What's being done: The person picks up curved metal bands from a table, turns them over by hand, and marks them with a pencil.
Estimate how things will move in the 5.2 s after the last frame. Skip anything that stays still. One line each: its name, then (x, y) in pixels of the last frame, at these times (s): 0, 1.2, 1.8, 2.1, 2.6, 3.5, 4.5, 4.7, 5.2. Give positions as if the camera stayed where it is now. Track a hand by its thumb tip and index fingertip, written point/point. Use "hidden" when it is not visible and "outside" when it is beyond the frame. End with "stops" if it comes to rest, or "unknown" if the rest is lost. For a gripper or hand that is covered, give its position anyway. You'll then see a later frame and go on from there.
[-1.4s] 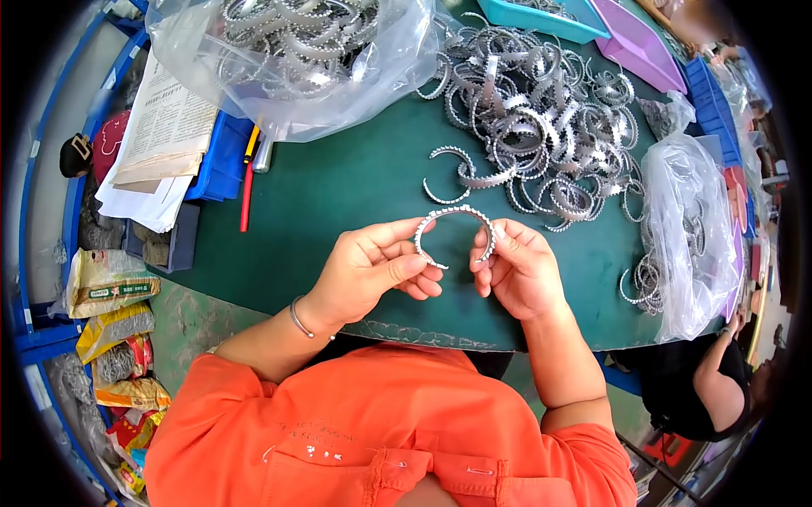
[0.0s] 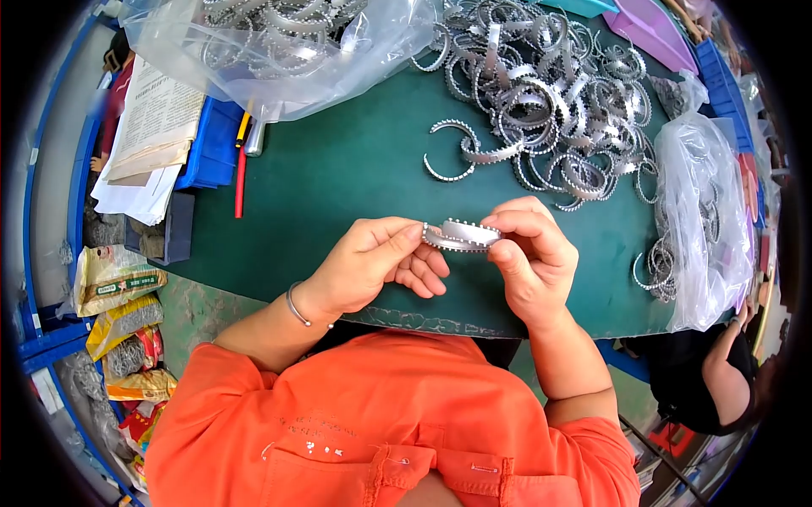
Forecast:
serrated curved silver metal band: (461, 236) (441, 224) (436, 225) (440, 220) (452, 229) (436, 249) (439, 259) (444, 259) (454, 265)
red pencil: (240, 181) (240, 181) (240, 181) (240, 181) (240, 181) (234, 179) (484, 261) (497, 266) (510, 283)
left hand: (412, 221)/(442, 238) (406, 242)/(407, 210) (402, 238)/(403, 210) (391, 212)/(402, 185) (407, 222)/(422, 197) (233, 213)/(218, 191) (421, 246)/(438, 220) (424, 246)/(438, 222) (427, 237)/(438, 217)
right hand: (481, 247)/(489, 222) (474, 231)/(468, 200) (462, 246)/(467, 219) (480, 239)/(481, 208) (483, 253)/(483, 210) (439, 297)/(422, 284) (446, 296)/(458, 272) (456, 289)/(467, 272) (477, 287)/(481, 273)

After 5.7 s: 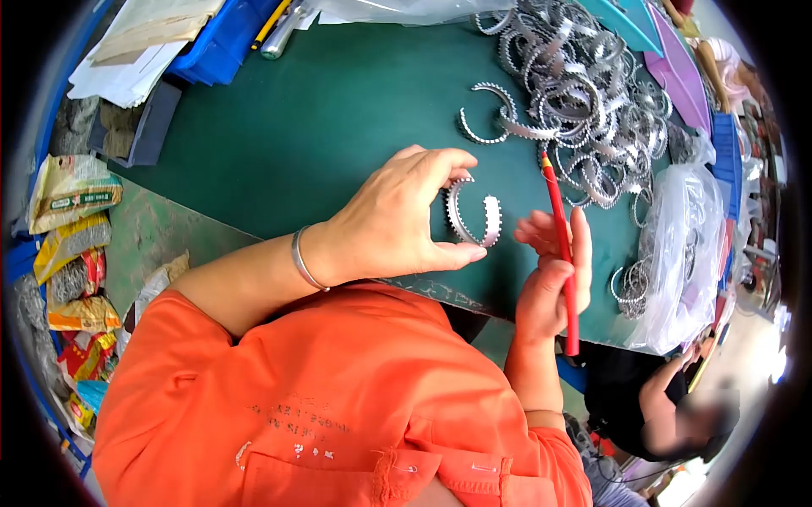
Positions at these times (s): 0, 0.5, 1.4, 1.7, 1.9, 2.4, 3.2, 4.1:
red pencil: (565, 251) (531, 235) (554, 263) (539, 277) (548, 274) (548, 283) (539, 282) (551, 284)
left hand: (472, 246)/(476, 174) (462, 239)/(466, 174) (448, 221)/(493, 178) (444, 226)/(487, 187) (443, 223)/(490, 193) (442, 222)/(496, 180) (450, 220)/(508, 190) (458, 222)/(488, 196)
right hand: (567, 263)/(570, 208) (514, 221)/(525, 225) (561, 256)/(558, 255) (524, 258)/(532, 261) (526, 251)/(534, 257) (521, 257)/(532, 264) (499, 245)/(512, 253) (519, 246)/(528, 257)

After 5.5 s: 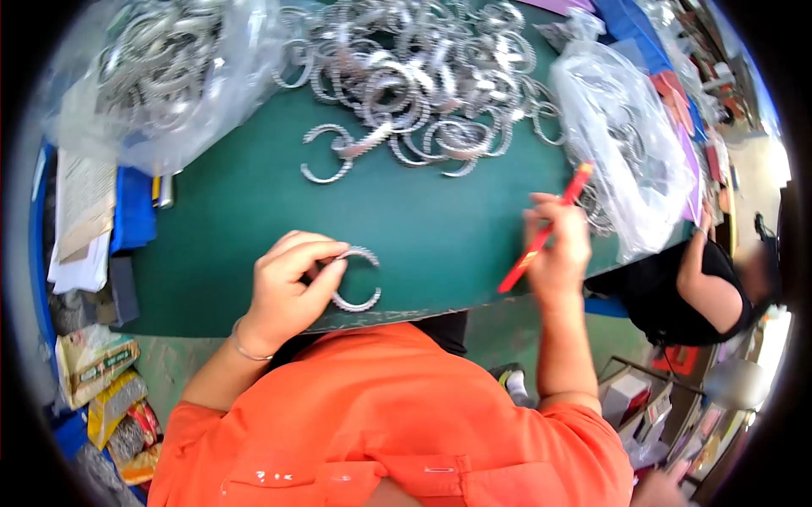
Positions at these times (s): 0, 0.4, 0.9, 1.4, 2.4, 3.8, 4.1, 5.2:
red pencil: (547, 227) (546, 253) (444, 245) (407, 262) (414, 263) (407, 247) (416, 239) (414, 254)
serrated curved silver metal band: hidden (496, 224) (378, 261) (364, 266) (367, 262) (353, 250) (356, 237) (343, 219)
left hand: (336, 261)/(341, 248) (338, 268)/(338, 232) (343, 279)/(345, 221) (352, 303)/(353, 223) (362, 308)/(341, 225) (347, 276)/(305, 220) (322, 254)/(307, 220) (315, 243)/(309, 224)
right hand: (535, 221)/(540, 214) (510, 255)/(529, 258) (414, 257)/(428, 229) (366, 288)/(391, 258) (387, 252)/(396, 253) (364, 260)/(383, 241) (377, 243)/(395, 225) (366, 228)/(371, 227)

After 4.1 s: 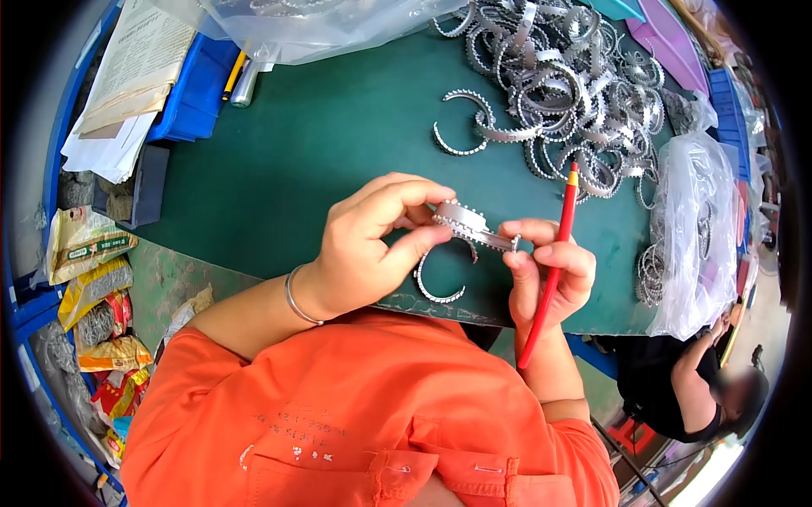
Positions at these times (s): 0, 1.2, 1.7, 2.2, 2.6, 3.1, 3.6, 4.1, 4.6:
red pencil: (556, 265) (536, 274) (531, 273) (577, 269) (501, 224) (590, 284) (601, 287) (610, 198) (604, 208)
serrated curved silver metal band: (473, 228) (456, 201) (457, 199) (458, 196) (459, 204) (432, 275) (425, 269) stops
serrated curved silver metal band: (462, 122) (462, 122) (462, 122) (462, 122) (462, 122) (462, 122) (479, 130) (495, 139) (497, 182)
left hand: (437, 234)/(444, 193) (429, 217)/(436, 196) (430, 219)/(437, 198) (431, 217)/(436, 193) (444, 228)/(448, 188) (422, 255)/(437, 231) (512, 147)/(529, 121) (498, 134)/(503, 124) (499, 169)/(507, 128)
right hand: (509, 250)/(542, 243) (492, 225)/(505, 229) (487, 220)/(499, 226) (553, 245)/(558, 228) (494, 219)/(512, 198) (590, 253)/(572, 254) (570, 245)/(591, 256) (561, 171)/(598, 152) (544, 181)/(590, 173)

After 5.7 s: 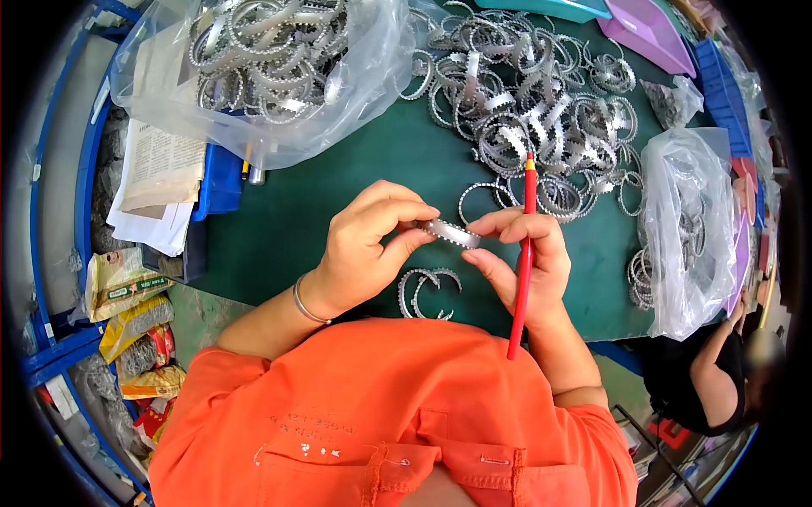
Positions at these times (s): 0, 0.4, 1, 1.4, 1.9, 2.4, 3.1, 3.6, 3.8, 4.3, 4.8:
red pencil: (525, 256) (563, 250) (566, 261) (567, 259) (553, 265) (552, 278) (550, 270) (567, 288) (565, 287) (561, 299) (551, 273)
serrated curved silver metal band: (452, 234) (455, 248) (472, 228) (481, 232) (481, 254) (473, 240) (474, 243) (479, 252) (479, 253) (468, 254) (493, 239)
left hand: (424, 232)/(431, 213) (429, 243)/(437, 226) (440, 262)/(449, 211) (435, 251)/(447, 222) (435, 271)/(454, 255) (440, 255)/(450, 223) (438, 273)/(447, 211) (437, 270)/(445, 212) (435, 267)/(443, 214) (440, 263)/(436, 224) (437, 260)/(436, 231)
right hand: (469, 253)/(506, 234) (518, 221)/(541, 215) (516, 238)/(546, 233) (519, 234)/(546, 235) (507, 245)/(537, 235) (503, 252)/(537, 260) (493, 270)/(533, 247) (499, 287)/(555, 269) (499, 289)/(552, 271) (485, 296)/(535, 294) (504, 260)/(545, 244)

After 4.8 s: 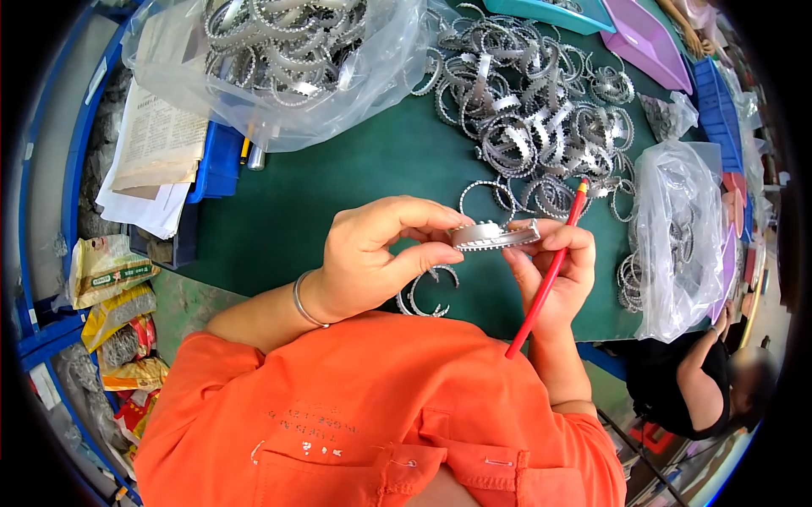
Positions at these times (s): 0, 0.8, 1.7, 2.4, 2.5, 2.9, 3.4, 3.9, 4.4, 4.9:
red pencil: (552, 269) (572, 263) (547, 258) (561, 255) (562, 255) (550, 259) (560, 260) (527, 262) (566, 256) (554, 259)
serrated curved silver metal band: (494, 236) (504, 249) hidden hidden hidden hidden hidden hidden hidden hidden
serrated curved silver metal band: (485, 203) (485, 203) (487, 211) (480, 217) (479, 223) (477, 234) (486, 225) (477, 216) (488, 231) (476, 234)
left hand: (445, 251)/(448, 221) (453, 253)/(466, 247) (462, 200)/(456, 196) (450, 202)/(459, 196) (451, 208)/(458, 204) (450, 219)/(463, 209) (447, 227)/(464, 210) (460, 232)/(468, 222) (448, 224)/(463, 202) (440, 220)/(457, 207)
right hand: (507, 254)/(547, 240) (542, 240)/(555, 231) (521, 235)/(541, 228) (532, 222)/(540, 219) (538, 222)/(544, 218) (519, 232)/(539, 226) (524, 224)/(548, 223) (487, 243)/(517, 241) (534, 225)/(549, 223) (524, 227)/(541, 221)

